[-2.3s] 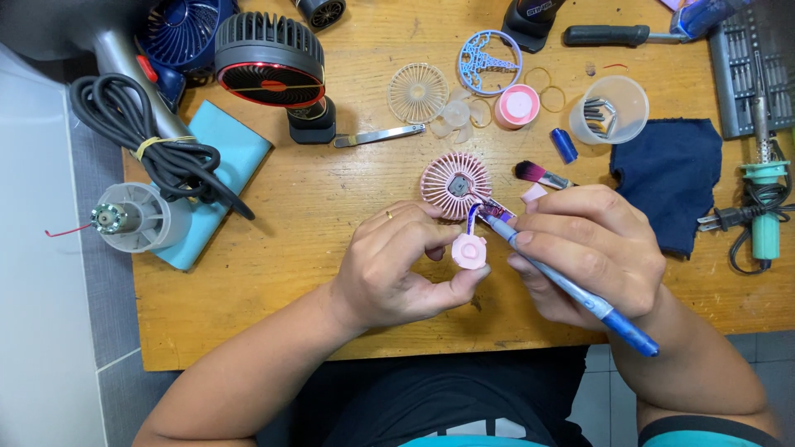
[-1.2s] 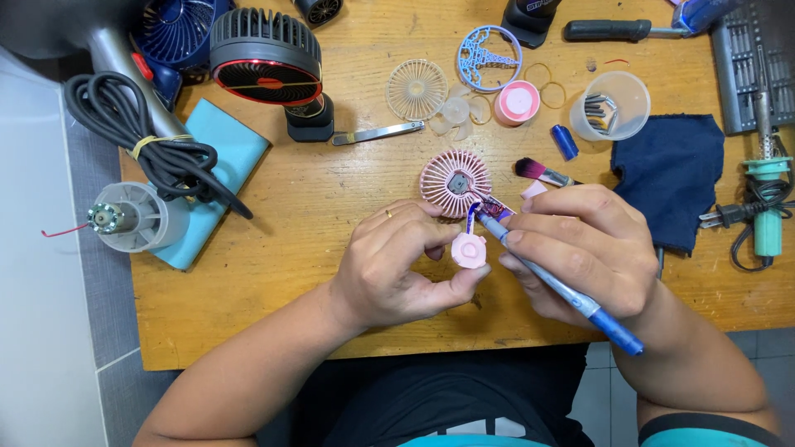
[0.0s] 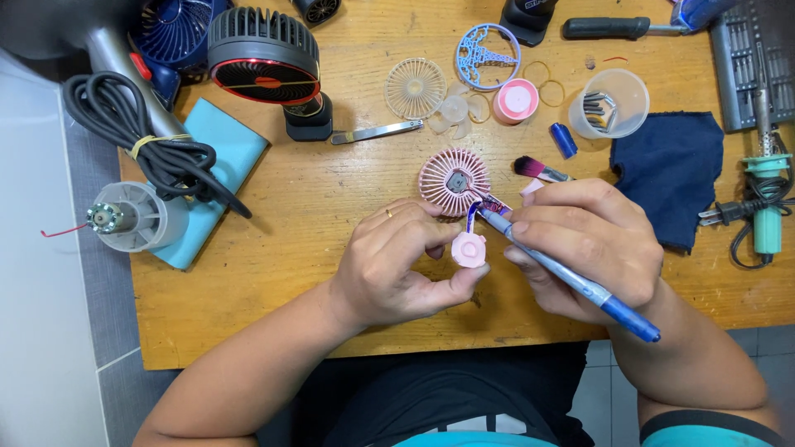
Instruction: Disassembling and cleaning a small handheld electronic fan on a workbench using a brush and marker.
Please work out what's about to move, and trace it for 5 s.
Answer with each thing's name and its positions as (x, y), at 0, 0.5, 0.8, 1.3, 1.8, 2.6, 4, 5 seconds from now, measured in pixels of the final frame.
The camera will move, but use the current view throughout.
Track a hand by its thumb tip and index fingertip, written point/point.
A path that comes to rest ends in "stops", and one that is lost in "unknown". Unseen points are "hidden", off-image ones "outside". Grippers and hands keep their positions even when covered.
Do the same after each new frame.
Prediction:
blue and silver marker: (568, 273) (579, 273) (575, 267) (606, 272) (606, 271) (602, 280) (602, 274) (609, 284)
right hand: (514, 254)/(515, 232) (521, 257)/(521, 232) (520, 254)/(520, 230) (536, 252)/(541, 232) (538, 249)/(544, 230) (531, 264)/(533, 242) (537, 259)/(539, 235) (536, 270)/(536, 247)

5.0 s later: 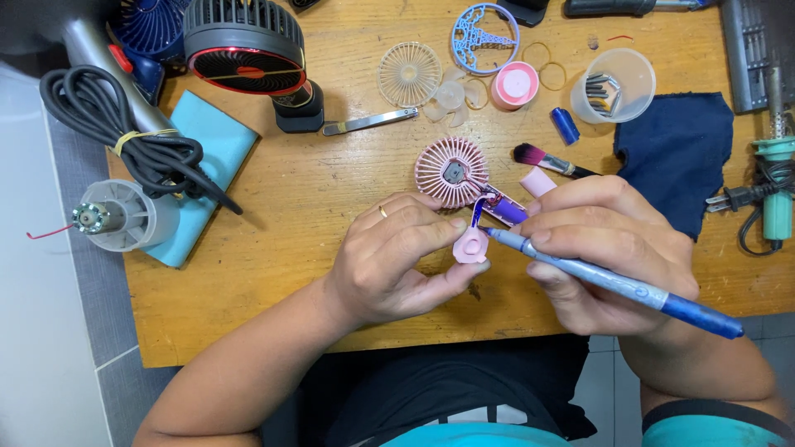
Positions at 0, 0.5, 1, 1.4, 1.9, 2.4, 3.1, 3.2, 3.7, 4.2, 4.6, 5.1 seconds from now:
blue and silver marker: (610, 279) (610, 278) (610, 277) (609, 275) (604, 278) (604, 279) outside outside outside (626, 181) (567, 191) (572, 211)
small pink fan rotor with blue-inked blade: (471, 242) (472, 242) (472, 243) (472, 243) (472, 243) (470, 242) (450, 199) (448, 195) (451, 202) (451, 203) (456, 216) (453, 214)
left hand: (481, 261)/(459, 229) (482, 261)/(459, 230) (483, 262)/(459, 231) (482, 263)/(458, 230) (482, 261)/(461, 227) (482, 259)/(462, 226) (460, 219)/(436, 187) (457, 220)/(435, 186) (460, 223)/(439, 190) (454, 228)/(442, 183) (447, 238)/(451, 187) (444, 232)/(453, 183)
right hand: (533, 265)/(533, 240) (532, 262)/(533, 238) (532, 265)/(533, 237) (533, 263)/(534, 240) (529, 267)/(531, 239) (529, 265)/(528, 237) outside outside outside (538, 181)/(572, 162) (498, 211)/(530, 178) (505, 207)/(532, 201)

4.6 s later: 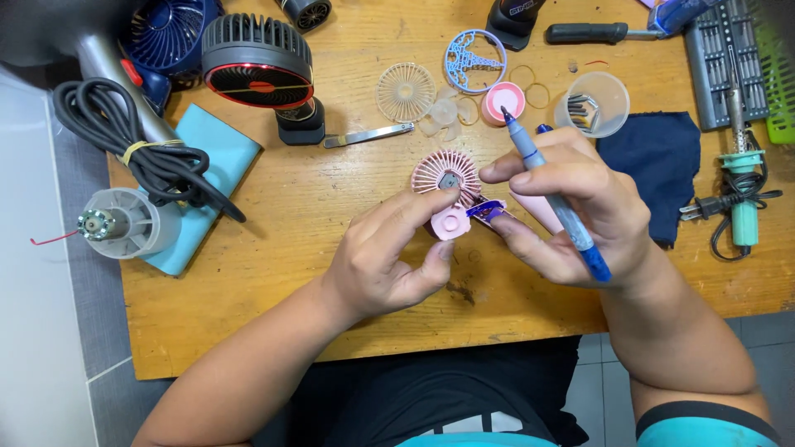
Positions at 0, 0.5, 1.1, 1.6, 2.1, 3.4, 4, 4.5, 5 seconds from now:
blue and silver marker: (556, 196) (562, 214) (526, 238) (558, 272) (547, 280) (556, 284) (555, 284) (570, 281) (562, 283)
small pink fan rotor with blue-inked blade: (455, 221) (452, 219) (441, 189) (440, 205) (444, 211) (445, 215) stops
left hand: (447, 242)/(450, 194) (443, 236)/(451, 191) (422, 197)/(439, 156) (417, 201)/(448, 174) (423, 207)/(453, 182) (422, 209)/(454, 186) (422, 212)/(453, 188) (421, 215)/(454, 192) (423, 218)/(454, 195)
right hand: (493, 216)/(523, 184) (501, 212)/(525, 205) (470, 227)/(491, 225) (519, 280)/(501, 241) (503, 283)/(490, 250) (504, 288)/(487, 255) (505, 292)/(485, 256) (524, 289)/(506, 254) (512, 293)/(494, 259)

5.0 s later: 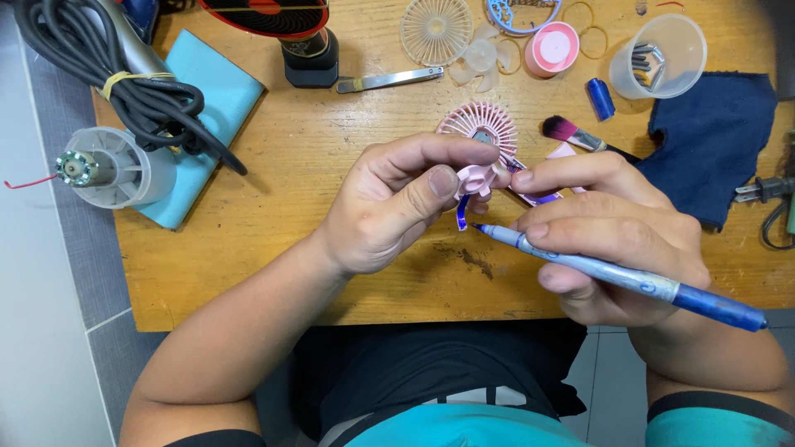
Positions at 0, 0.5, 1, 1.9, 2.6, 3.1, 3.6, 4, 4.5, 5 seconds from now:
blue and silver marker: (619, 273) (612, 267) (616, 259) (608, 262) (611, 260) (604, 259) (578, 180) (581, 183) (598, 171) (620, 161)
small pink fan rotor with blue-inked blade: (475, 185) (476, 186) (478, 187) (476, 188) (476, 188) (476, 186) (462, 176) (473, 159) (476, 155) (503, 169)
left hand: (450, 182)/(488, 156) (450, 180)/(488, 155) (456, 182)/(493, 158) (460, 183)/(496, 161) (458, 182)/(495, 160) (456, 180)/(491, 158) (447, 167)/(468, 143) (453, 175)/(461, 156) (456, 167)/(457, 149) (480, 189)/(484, 166)
right hand: (554, 280)/(533, 236) (545, 275)/(525, 234) (547, 268)/(525, 226) (539, 266)/(521, 228) (537, 263)/(522, 227) (534, 264)/(520, 224) (496, 214)/(549, 148) (502, 201)/(557, 152) (525, 181)/(572, 134) (553, 155)/(594, 118)

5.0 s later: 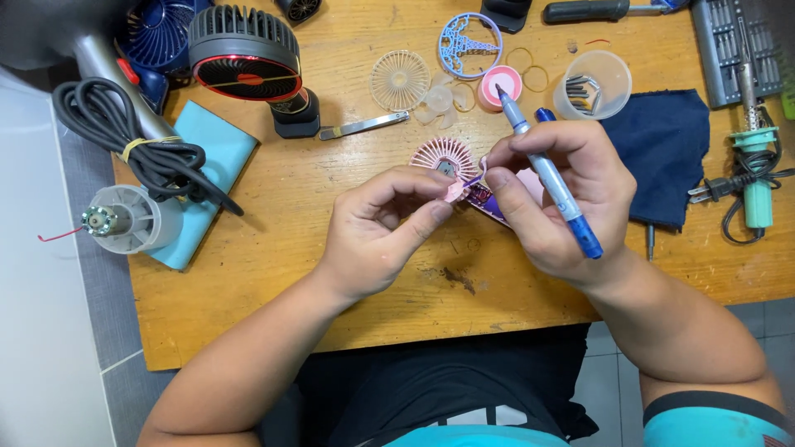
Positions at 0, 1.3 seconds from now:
blue and silver marker: (550, 174) (595, 255)
small pink fan rotor with blue-inked blade: (458, 190) (448, 202)
left hand: (443, 209)/(444, 189) (446, 225)/(438, 222)
right hand: (497, 174)/(523, 141) (525, 244)/(525, 218)

